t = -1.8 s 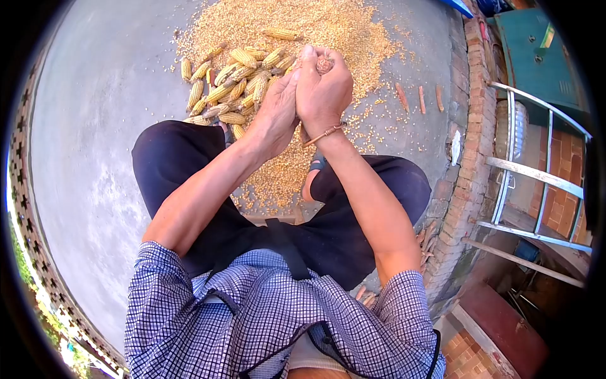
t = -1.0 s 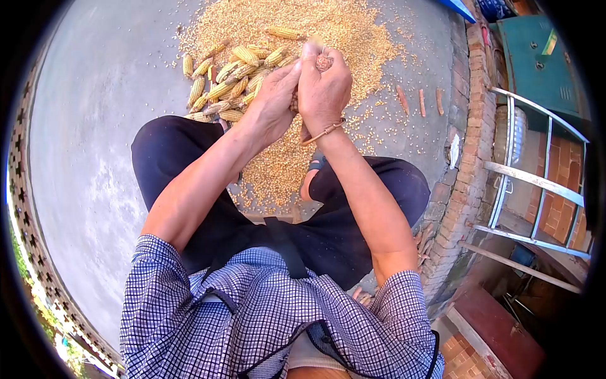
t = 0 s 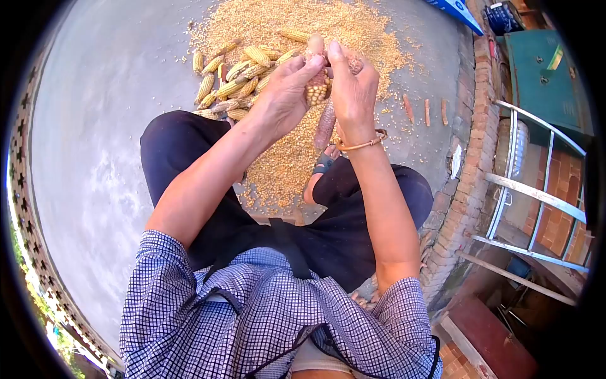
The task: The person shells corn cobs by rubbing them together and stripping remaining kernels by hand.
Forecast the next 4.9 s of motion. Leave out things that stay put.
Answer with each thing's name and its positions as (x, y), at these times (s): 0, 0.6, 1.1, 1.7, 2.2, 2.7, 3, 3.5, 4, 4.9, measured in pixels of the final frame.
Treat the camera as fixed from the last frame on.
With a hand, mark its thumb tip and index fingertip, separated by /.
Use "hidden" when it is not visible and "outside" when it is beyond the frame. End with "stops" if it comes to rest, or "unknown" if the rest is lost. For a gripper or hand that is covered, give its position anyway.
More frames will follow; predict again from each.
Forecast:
bare reddish corn cob: (334, 106) (348, 72) (342, 72) (357, 105) (355, 115) (313, 108) (313, 116) (308, 128) (307, 105) (319, 104)
reddish corn cob with pale tip: (316, 76) (322, 88) (326, 81) (332, 73) (313, 62) (284, 76) (288, 82) (290, 76) (285, 72) (302, 68)
left hand: (321, 58)/(332, 59) (325, 66)/(340, 67) (325, 74)/(334, 72) (316, 57)/(339, 75) (308, 47)/(311, 50) (275, 31)/(298, 27) (285, 28)/(314, 24) (281, 39)/(317, 23) (278, 29)/(307, 31) (292, 33)/(319, 33)
right hand: (331, 45)/(327, 49) (333, 50)/(338, 54) (326, 55)/(338, 58) (351, 43)/(347, 46) (334, 67)/(321, 67) (279, 96)/(277, 98) (276, 99)/(276, 102) (284, 97)/(279, 98) (272, 98)/(275, 91) (288, 88)/(289, 80)

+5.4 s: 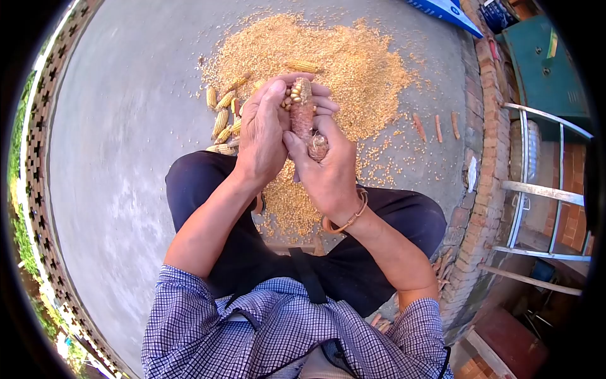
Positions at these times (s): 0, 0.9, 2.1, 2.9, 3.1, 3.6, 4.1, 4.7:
bare reddish corn cob: (318, 148) (325, 148) (309, 169) (320, 163) (330, 155) (354, 150) (373, 145) (378, 148)
reddish corn cob with pale tip: (301, 112) (308, 110) (280, 115) (289, 121) (301, 107) (309, 104) (317, 101) (319, 102)
left hand: (289, 81)/(312, 77) (299, 82)/(321, 71) (287, 94)/(299, 98) (288, 109)/(319, 70) (297, 97)/(312, 63) (284, 93)/(304, 62) (288, 91)/(305, 60) (283, 86)/(301, 53)
right hand: (290, 136)/(297, 126) (296, 137)/(309, 118) (278, 159)/(283, 138) (281, 157)/(288, 142) (294, 144)/(309, 128) (318, 129)/(339, 105) (330, 126)/(354, 106) (337, 125)/(357, 105)

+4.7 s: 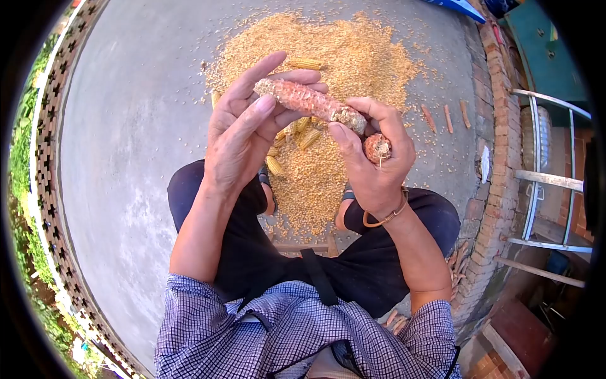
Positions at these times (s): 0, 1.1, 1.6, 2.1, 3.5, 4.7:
bare reddish corn cob: (377, 148) (469, 163) (440, 127) (397, 86) (309, 178) (335, 95)
reddish corn cob with pale tip: (311, 104) (449, 156) hidden hidden hidden hidden
yellow ear of corn: (275, 166) (275, 166) (275, 166) (275, 166) (281, 165) (268, 81)
left hand: (269, 92)/(288, 54) (267, 83)/(260, 64) (239, 77)/(236, 58) (224, 78)/(225, 62) (200, 88)/(212, 74) (281, 86)/(293, 68)
right hand: (332, 127)/(352, 103) (455, 158)/(460, 160) (459, 288)/(462, 291) (388, 92)/(396, 86) (282, 180)/(278, 174) (286, 109)/(294, 82)

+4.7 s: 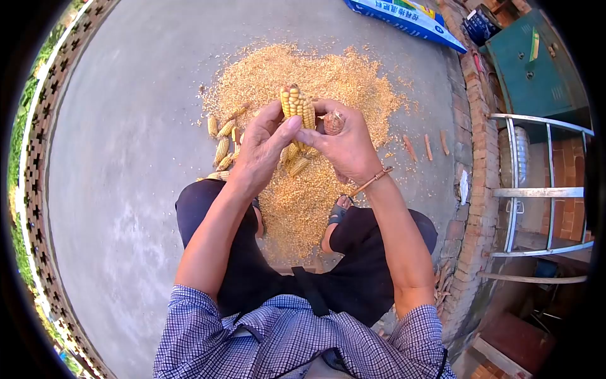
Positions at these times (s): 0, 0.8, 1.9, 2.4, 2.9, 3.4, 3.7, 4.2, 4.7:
bare reddish corn cob: (334, 127) (376, 147) (380, 134) (364, 138) (371, 151) (376, 137) (371, 154) (372, 152) (377, 134)
yellow ear of corn: (298, 114) (346, 123) (377, 159) (378, 160) (396, 163) (391, 181) (385, 167) (399, 172) (399, 176)
left hand: (296, 117)/(303, 102) (281, 114)/(334, 127) (329, 174)/(337, 149) (342, 173)/(344, 139) (360, 167)/(353, 158) (345, 150)/(350, 150) (330, 134)/(347, 140) (343, 137)/(352, 134) (345, 139)/(351, 132)
right hand: (296, 136)/(301, 114) (367, 114)/(364, 112) (364, 115)/(359, 125) (346, 122)/(350, 127) (372, 112)/(362, 119) (358, 119)/(359, 137) (363, 117)/(354, 120) (368, 111)/(357, 122) (360, 114)/(355, 130)

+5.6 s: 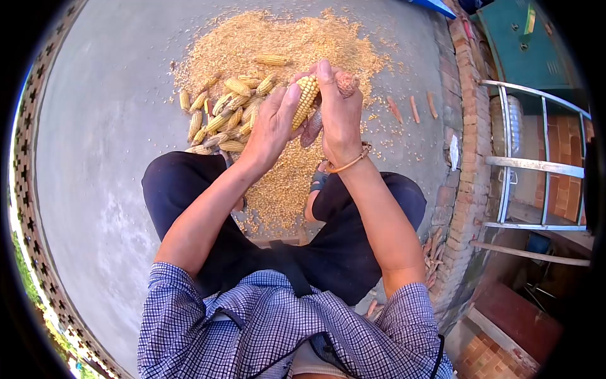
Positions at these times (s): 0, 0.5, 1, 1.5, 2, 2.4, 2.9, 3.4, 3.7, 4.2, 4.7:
bare reddish corn cob: (328, 108) (349, 89) (306, 107) (317, 98) (308, 104) (328, 110) (317, 95) (329, 86) (336, 87) (339, 97) (328, 109)
yellow ear of corn: (303, 102) (313, 112) (297, 88) (300, 90) (302, 92) (299, 105) hidden hidden hidden (306, 107) (293, 102)
left hand: (295, 85)/(305, 86) (304, 88)/(321, 103) (280, 77)/(309, 82) (291, 90)/(311, 88) (298, 93)/(316, 93) (287, 85)/(313, 88) (293, 90)/(312, 90) (306, 92)/(303, 96) (302, 90)/(315, 88) (319, 105)/(304, 108) (278, 77)/(303, 97)
right hand: (324, 63)/(308, 74) (330, 64)/(320, 85) (272, 98)/(307, 52) (291, 79)/(309, 66) (281, 85)/(314, 61) (307, 68)/(309, 67) (294, 76)/(313, 70) (310, 68)/(303, 75) (316, 70)/(311, 85) (331, 64)/(317, 81) (335, 55)/(312, 63)

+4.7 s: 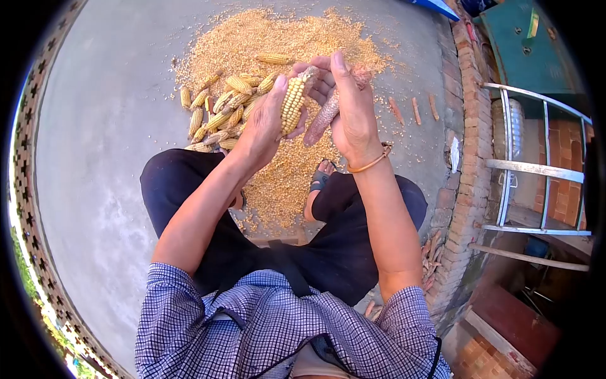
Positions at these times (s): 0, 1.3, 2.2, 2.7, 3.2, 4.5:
bare reddish corn cob: (331, 108) (309, 101) (316, 115) (320, 92) (326, 85) (310, 112)
yellow ear of corn: (295, 100) (291, 111) (294, 104) (296, 114) (298, 117) (288, 105)
left hand: (281, 75)/(306, 95) (284, 79)/(307, 86) (285, 78)/(306, 84) (289, 84)/(312, 88) (299, 96)/(312, 98) (279, 78)/(300, 79)
right hand: (340, 53)/(315, 62) (276, 83)/(306, 62) (307, 63)/(302, 77) (300, 65)/(301, 79) (300, 69)/(302, 84) (297, 65)/(289, 71)

